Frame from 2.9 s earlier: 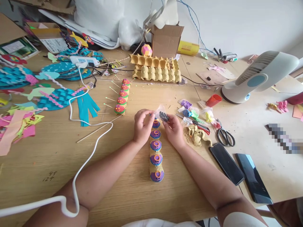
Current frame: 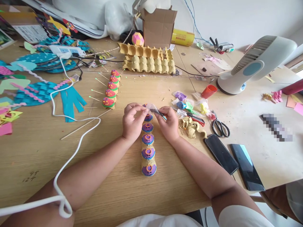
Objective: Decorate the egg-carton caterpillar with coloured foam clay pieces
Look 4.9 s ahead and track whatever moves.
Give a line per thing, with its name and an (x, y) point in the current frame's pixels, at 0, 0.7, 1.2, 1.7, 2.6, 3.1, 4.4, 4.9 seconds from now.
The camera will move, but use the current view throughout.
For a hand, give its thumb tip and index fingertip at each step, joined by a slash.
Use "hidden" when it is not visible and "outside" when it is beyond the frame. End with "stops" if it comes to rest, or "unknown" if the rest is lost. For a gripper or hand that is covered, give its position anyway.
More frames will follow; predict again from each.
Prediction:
small clear bag of black clay: (156, 111) (153, 113) (157, 108) (172, 109) stops
small clear bag of red clay: (212, 116) (212, 116) (212, 116) (212, 116) (213, 105) (176, 109) (160, 114) (156, 121)
left hand: (147, 110)/(146, 110) (146, 110)/(145, 109) (140, 106)/(142, 103) (137, 104)/(138, 103) (139, 105)/(141, 104) (144, 107)/(146, 107) (147, 111)/(151, 111) (148, 119)/(148, 119)
right hand: (156, 114)/(159, 114) (154, 115)/(154, 114) (160, 111)/(161, 112) (173, 109)/(173, 110) (215, 105)/(213, 105) (176, 105)/(181, 108) (162, 113)/(164, 118) (158, 119)/(159, 121)

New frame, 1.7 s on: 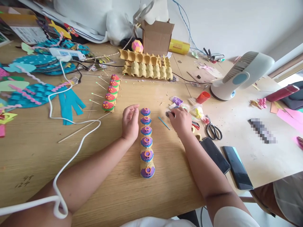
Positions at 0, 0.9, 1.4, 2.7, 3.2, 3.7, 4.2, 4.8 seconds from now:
small clear bag of red clay: (206, 120) (206, 110) (171, 113) (158, 119) (155, 126) (157, 123) (156, 121) (153, 123)
left hand: (137, 108)/(137, 107) (139, 109)/(140, 108) (144, 111)/(145, 111) (146, 115)/(150, 115) (147, 122)/(147, 123) (152, 122)/(151, 123) (155, 125)/(153, 126) (150, 123)/(149, 124)
right hand: (170, 113)/(171, 114) (208, 110)/(206, 110) (173, 109)/(177, 112) (160, 117)/(162, 122) (156, 123)/(157, 125) (156, 126)/(158, 130) (155, 125)/(151, 126) (154, 125)/(152, 128)

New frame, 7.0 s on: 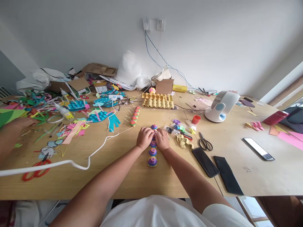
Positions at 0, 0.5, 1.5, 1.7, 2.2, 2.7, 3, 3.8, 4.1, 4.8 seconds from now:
small clear bag of red clay: (155, 132) (155, 137) (155, 139) (155, 137) (156, 133) (157, 134) (157, 135) stops
left hand: (154, 132)/(154, 134) (153, 137)/(154, 138) (151, 140)/(151, 143) (151, 138)/(151, 141) (151, 136)/(152, 136) (152, 136)/(154, 138) (153, 137)/(156, 137) (154, 138)/(156, 138) (152, 135)/(154, 139) (154, 138)/(155, 139)
right hand: (156, 134)/(154, 134) (156, 138)/(154, 139) (156, 142)/(154, 143) (157, 140)/(156, 142) (158, 136)/(158, 134) (159, 135)/(158, 136) (159, 135)/(159, 138) (157, 136)/(159, 141) (156, 137)/(156, 138) (156, 138)/(156, 141)

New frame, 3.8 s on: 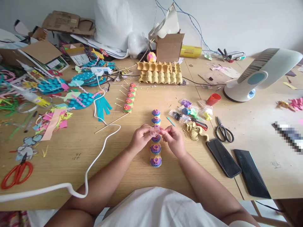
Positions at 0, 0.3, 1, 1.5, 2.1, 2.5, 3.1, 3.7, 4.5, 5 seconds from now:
small clear bag of red clay: (159, 131) (159, 130) (159, 132) (158, 133) (173, 124) (172, 131) (171, 123) stops
purple and blue egg-carton caterpillar: (156, 139) (156, 139) (156, 139) (156, 139) (156, 139) (156, 139) (156, 139) (156, 139) (157, 127) (158, 127)
small piece of red clay: hidden hidden hidden hidden (150, 124) (151, 124) (156, 132) (152, 126) hidden hidden
left hand: (156, 132)/(160, 131) (154, 129)/(157, 132) (156, 132)/(158, 132) (156, 132)/(158, 132) (149, 124)/(150, 126) (149, 123)/(153, 124) (153, 133)/(160, 135) (151, 128)/(152, 127) (148, 125)/(153, 124) (149, 126)/(153, 124)
right hand: (161, 130)/(164, 134) (159, 132)/(159, 132) (160, 133)/(160, 136) (159, 135)/(156, 131) (172, 123)/(175, 119) (178, 126)/(175, 123) (157, 136)/(155, 134) (162, 132)/(162, 135) (163, 128)/(164, 132) (164, 128)/(164, 130)

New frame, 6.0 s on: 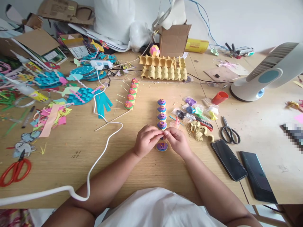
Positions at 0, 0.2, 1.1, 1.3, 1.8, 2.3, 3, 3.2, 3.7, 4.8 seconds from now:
small piece of red clay: (163, 131) (164, 131) (160, 126) (160, 126) (163, 129) (163, 132) (161, 131) (162, 131) (160, 130) (156, 133)
left hand: (162, 134)/(164, 133) (162, 134)/(163, 133) (158, 130)/(160, 126) (158, 130)/(161, 127) (160, 133)/(162, 129) (162, 135)/(163, 134) (160, 131)/(161, 131) (160, 132)/(162, 131) (160, 131)/(161, 131) (155, 130)/(156, 136)
right hand: (164, 131)/(163, 138) (164, 131)/(162, 137) (171, 128)/(170, 133) (174, 125)/(172, 133) (167, 130)/(166, 133) (164, 132)/(162, 141) (217, 155)/(227, 142) (222, 158)/(231, 148) (221, 163)/(231, 152) (168, 139)/(164, 135)

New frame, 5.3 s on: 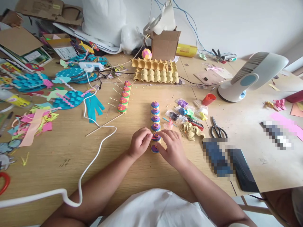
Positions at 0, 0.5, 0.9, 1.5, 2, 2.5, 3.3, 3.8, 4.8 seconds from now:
small piece of red clay: (152, 135) (153, 137) (153, 133) (157, 134) (158, 134) (158, 134) (160, 135) (160, 134) (156, 134)
left hand: (151, 134)/(151, 139) (150, 133)/(148, 140) (149, 133)/(154, 137) (155, 135)/(157, 132) (156, 137)/(161, 131) (156, 140)/(163, 134) (158, 143)/(165, 137) (157, 142)/(164, 137) (155, 134)/(158, 137)
right hand: (156, 142)/(155, 135) (151, 139)/(150, 136) (154, 135)/(154, 136) (159, 133)/(158, 134) (159, 133)/(158, 138) (158, 133)/(160, 139) (162, 132)/(161, 128) (162, 132)/(161, 129) (156, 139)/(157, 131)

